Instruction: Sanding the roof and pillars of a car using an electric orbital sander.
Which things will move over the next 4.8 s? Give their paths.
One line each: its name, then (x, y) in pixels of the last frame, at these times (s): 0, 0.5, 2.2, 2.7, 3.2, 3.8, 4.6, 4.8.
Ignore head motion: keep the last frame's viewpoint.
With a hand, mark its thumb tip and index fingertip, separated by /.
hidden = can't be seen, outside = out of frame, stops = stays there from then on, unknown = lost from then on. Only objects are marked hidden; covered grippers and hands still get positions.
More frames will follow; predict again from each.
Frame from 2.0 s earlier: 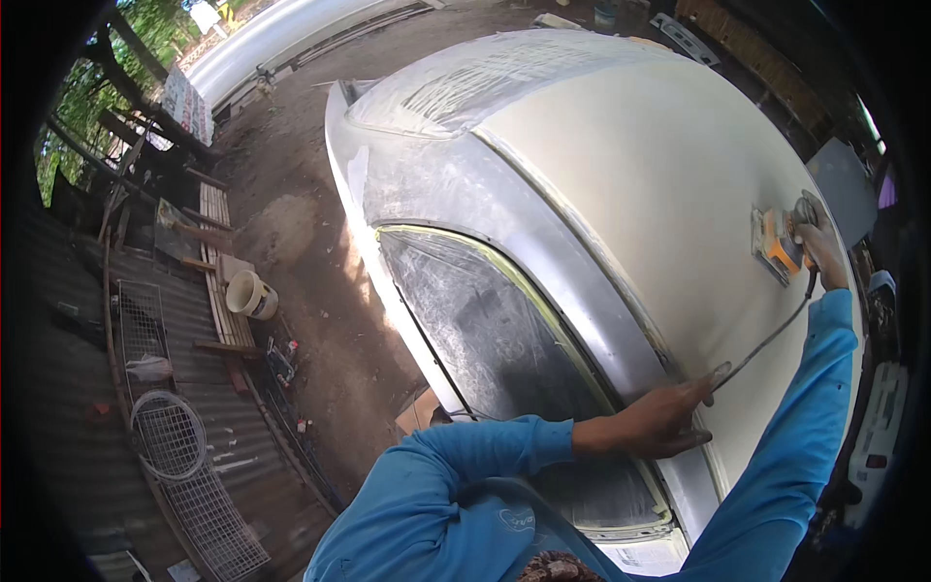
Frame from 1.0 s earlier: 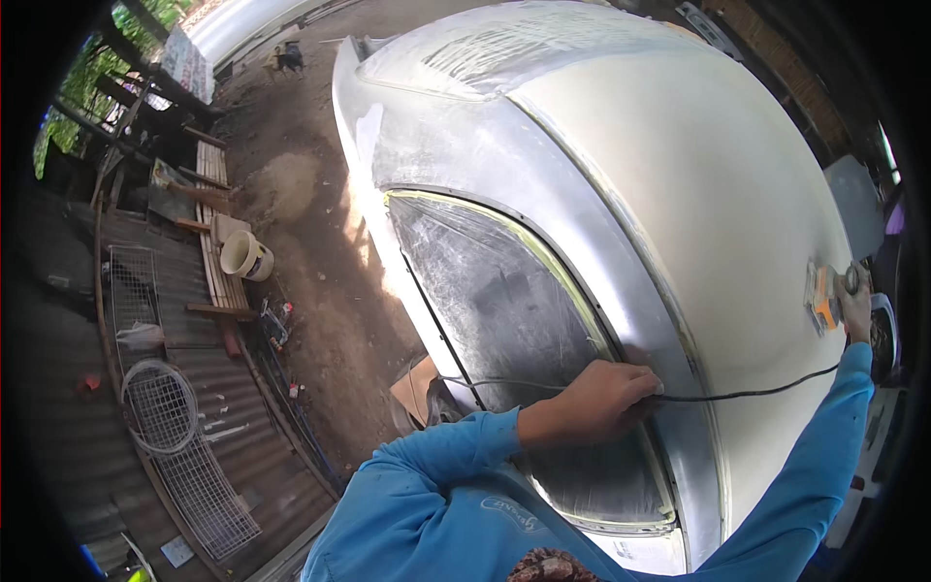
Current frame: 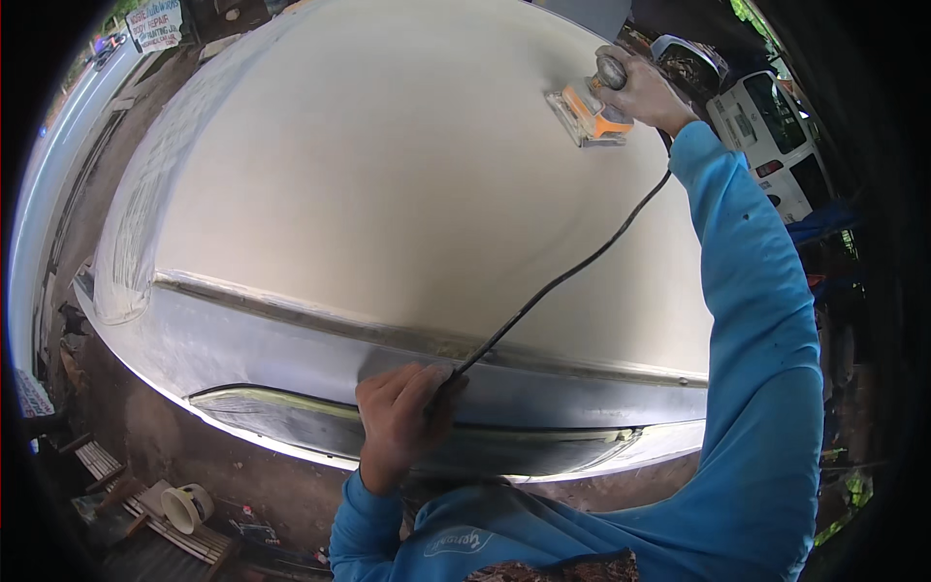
orange electric orbital sander: (591, 109) (604, 96) hidden (550, 78) (536, 136) (514, 53) (484, 27) (575, 60)
black power cord: (535, 298) (486, 363) (510, 472) (500, 387) (594, 351) (616, 309) (550, 283) (600, 286)
left hand: (463, 375)/(448, 369) (484, 383)/(461, 382) outside (425, 520)/(411, 510) (320, 389)/(315, 375) (299, 236)/(292, 221) (292, 266)/(279, 241) (290, 266)/(283, 243)
right hand: (593, 87)/(594, 49) (619, 75)/(610, 45) unknown

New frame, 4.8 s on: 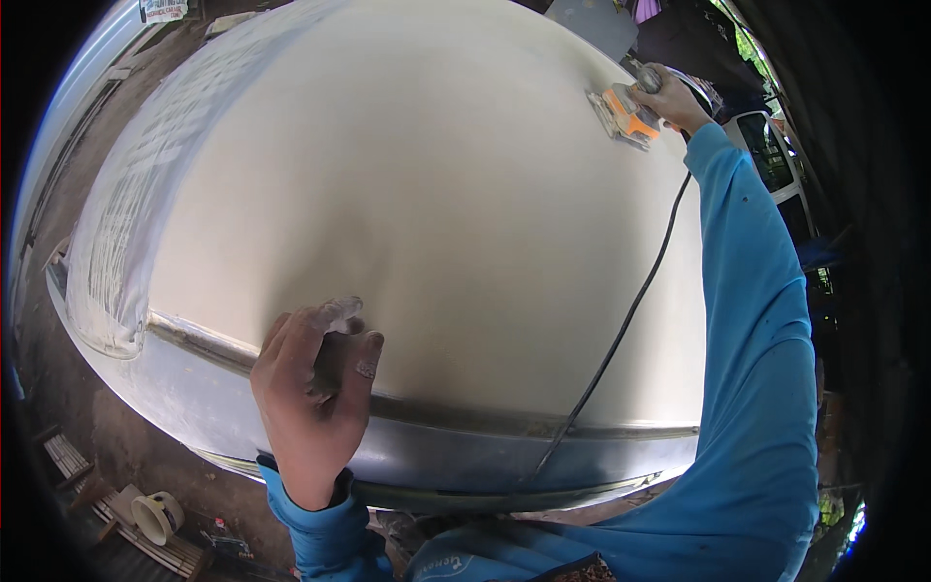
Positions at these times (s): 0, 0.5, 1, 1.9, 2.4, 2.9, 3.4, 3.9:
orange electric orbital sander: (627, 109) (591, 81) (460, 17) (308, 49) (238, 123) (183, 237) (291, 304) (214, 279)
black power cord: (620, 336) (645, 327) (600, 277) (502, 226) (448, 234) (368, 272) (403, 476) (372, 452)
left hand: (357, 338)/(347, 307) (389, 365)/(375, 323) (421, 375)/(399, 335) (414, 358)/(389, 318) (408, 332)/(381, 317) (366, 356)/(343, 359) (131, 423)/(121, 418) (183, 33)/(190, 24)
right hand: (629, 91)/(642, 66) (592, 61)/(601, 37) outside (291, 29)/outside (212, 96)/(198, 49) (157, 220)/(120, 155) (279, 283)/(214, 179) (173, 239)/(127, 180)

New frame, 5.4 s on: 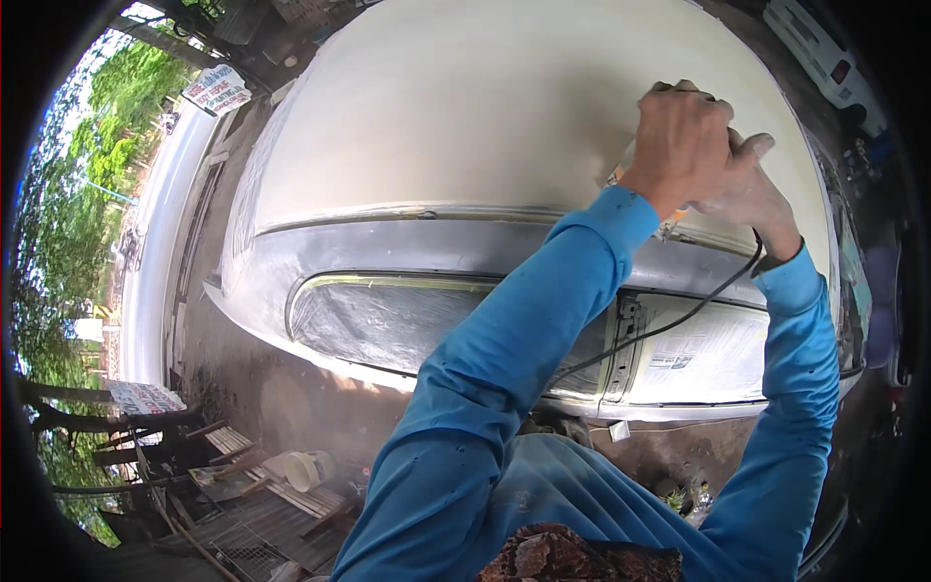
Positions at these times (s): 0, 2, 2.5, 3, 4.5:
orange electric orbital sander: (658, 189) hidden hidden (479, 181) (562, 155)
black power cord: (672, 323) hidden (638, 318) (562, 319) (616, 275)

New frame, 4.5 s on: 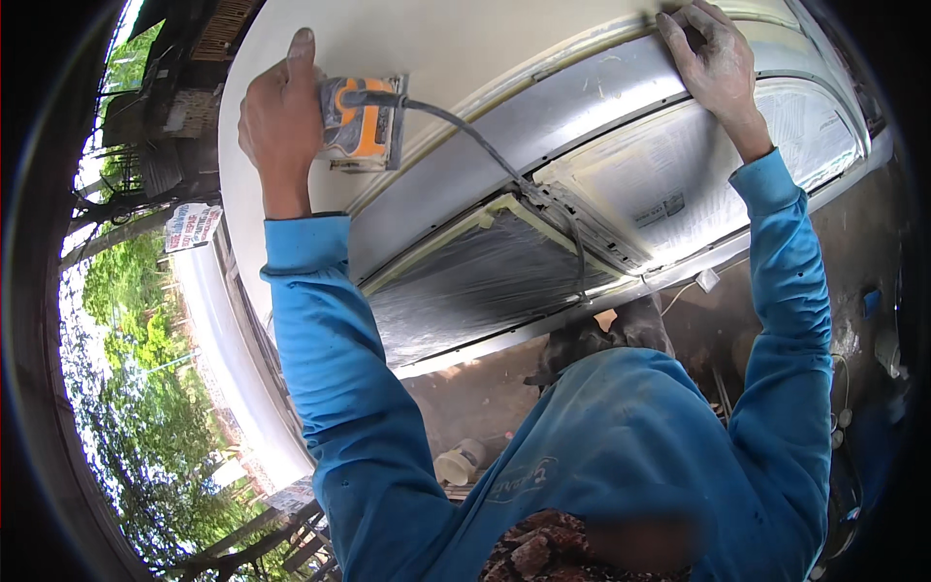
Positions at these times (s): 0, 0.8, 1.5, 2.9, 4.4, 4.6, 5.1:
orange electric orbital sander: (359, 121) (504, 10) (298, 196) (293, 143) (303, 151) (393, 55) (422, 51)
black power cord: (509, 169) (638, 138) (416, 216) (375, 224) (400, 209) (464, 169) (397, 219)
left hand: (310, 41)/(309, 75) outside (234, 140)/(258, 168) (266, 102)/(273, 108) (263, 109)/(266, 118) outside/(349, 1) (399, 39)/outside

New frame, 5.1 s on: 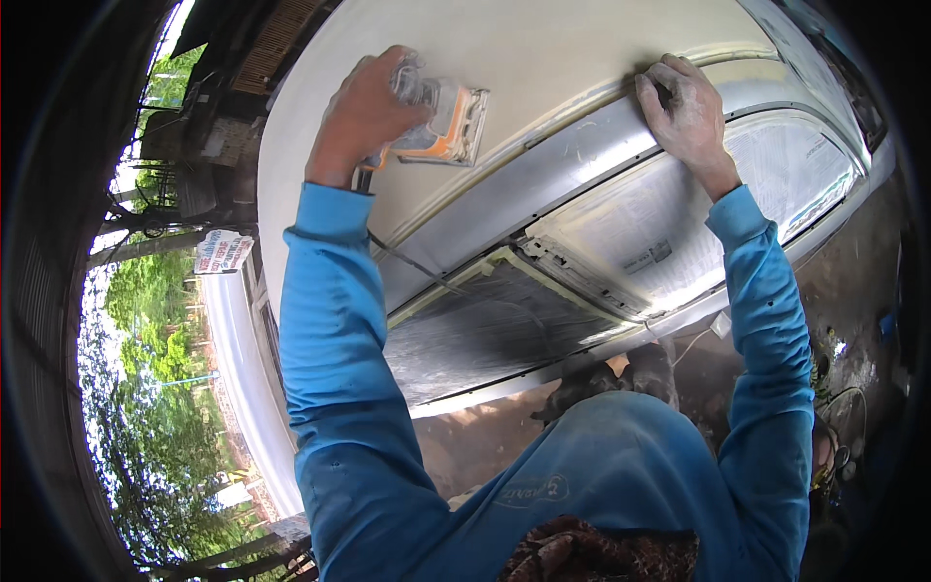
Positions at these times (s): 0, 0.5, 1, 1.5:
orange electric orbital sander: (438, 119) (326, 233) (519, 104) (329, 247)
black power cord: (415, 265) (377, 354) (394, 356) (411, 358)
left hand: (418, 109)/(404, 61) (316, 228)/(298, 201) (502, 51)/(474, 22) (317, 238)/(288, 218)
right hand: (642, 78)/(647, 76) (639, 78)/(648, 79) (646, 70)/(656, 67) (661, 71)/(671, 78)

